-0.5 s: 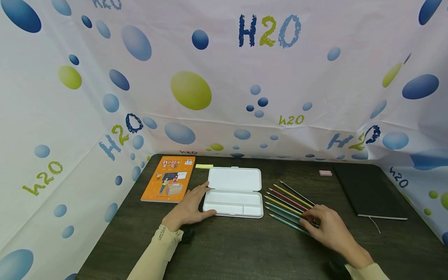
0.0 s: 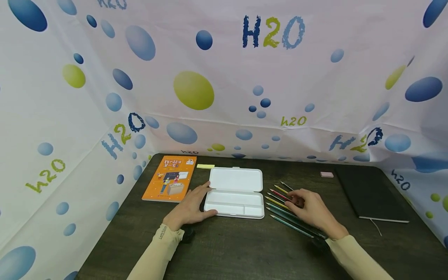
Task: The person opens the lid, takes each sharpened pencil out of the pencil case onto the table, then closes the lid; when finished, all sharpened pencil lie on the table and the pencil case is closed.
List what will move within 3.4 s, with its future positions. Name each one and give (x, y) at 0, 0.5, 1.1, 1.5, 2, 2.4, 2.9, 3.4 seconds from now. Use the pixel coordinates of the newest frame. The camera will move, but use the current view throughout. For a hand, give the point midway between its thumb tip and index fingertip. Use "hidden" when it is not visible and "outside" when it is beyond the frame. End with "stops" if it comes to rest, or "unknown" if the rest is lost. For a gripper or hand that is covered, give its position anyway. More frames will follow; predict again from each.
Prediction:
right hand: (286, 202) (270, 186) (259, 170) (259, 169) (261, 172) (261, 183) (257, 197) (257, 201)

